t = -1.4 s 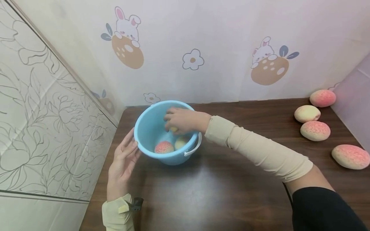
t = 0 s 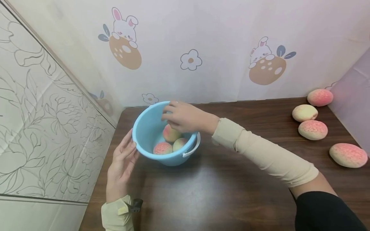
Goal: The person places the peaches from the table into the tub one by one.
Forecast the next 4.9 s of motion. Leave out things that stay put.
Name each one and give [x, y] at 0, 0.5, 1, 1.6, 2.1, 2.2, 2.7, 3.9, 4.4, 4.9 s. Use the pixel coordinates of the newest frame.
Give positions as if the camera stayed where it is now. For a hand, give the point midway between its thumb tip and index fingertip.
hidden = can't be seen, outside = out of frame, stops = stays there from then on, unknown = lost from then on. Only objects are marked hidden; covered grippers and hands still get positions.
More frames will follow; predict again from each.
right hand: [171, 122] [179, 108] [192, 103] [214, 99] [231, 100] [234, 100] [252, 99] [295, 101] [308, 103] [307, 106]

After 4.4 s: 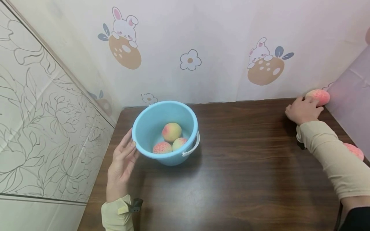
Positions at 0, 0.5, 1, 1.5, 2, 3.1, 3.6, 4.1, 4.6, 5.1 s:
pink and cream speckled peach: [301, 113] [299, 112] [297, 111] [285, 107] [267, 102] [227, 96] [214, 96] [205, 97] [193, 99] [184, 106]
right hand: [305, 103] [305, 106] [301, 106] [287, 103] [266, 98] [226, 94] [213, 94] [203, 96] [191, 99] [180, 105]

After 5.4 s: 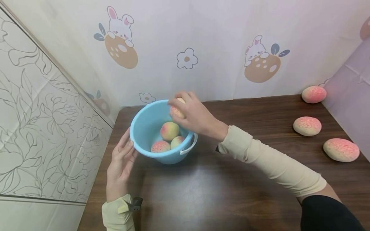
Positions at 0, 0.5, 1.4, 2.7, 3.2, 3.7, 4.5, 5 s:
pink and cream speckled peach: [177, 108] [175, 113] [162, 122] [160, 133] stops
right hand: [175, 109] [172, 115] [159, 127] [154, 135] [159, 132] [164, 122] [181, 104] [195, 103]

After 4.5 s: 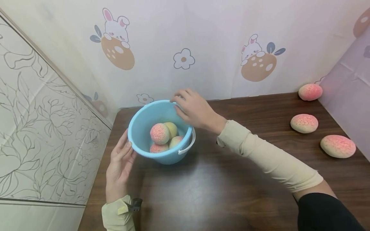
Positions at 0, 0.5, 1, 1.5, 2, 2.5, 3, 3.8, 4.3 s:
right hand: [179, 104] [192, 103] [209, 105] [231, 108] [253, 108] [271, 109] [289, 111] [301, 117] [299, 118]

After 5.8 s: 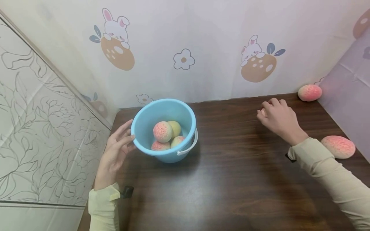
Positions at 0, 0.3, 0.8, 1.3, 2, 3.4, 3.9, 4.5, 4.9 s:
pink speckled peach: [271, 114] [261, 112] [242, 109] [220, 106] [201, 107] [177, 124] [179, 130] stops
right hand: [269, 110] [259, 109] [239, 106] [217, 103] [198, 105] [174, 125] [178, 131] [177, 125] [183, 116]

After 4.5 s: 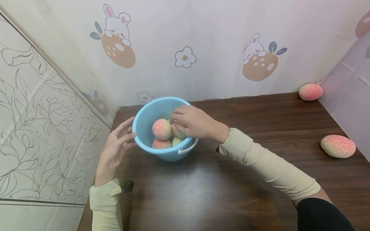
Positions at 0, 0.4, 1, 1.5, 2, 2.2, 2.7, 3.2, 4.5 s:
right hand: [178, 124] [185, 115] [201, 101] [223, 91] [249, 87] [257, 85] [286, 91] [306, 95] [314, 92]

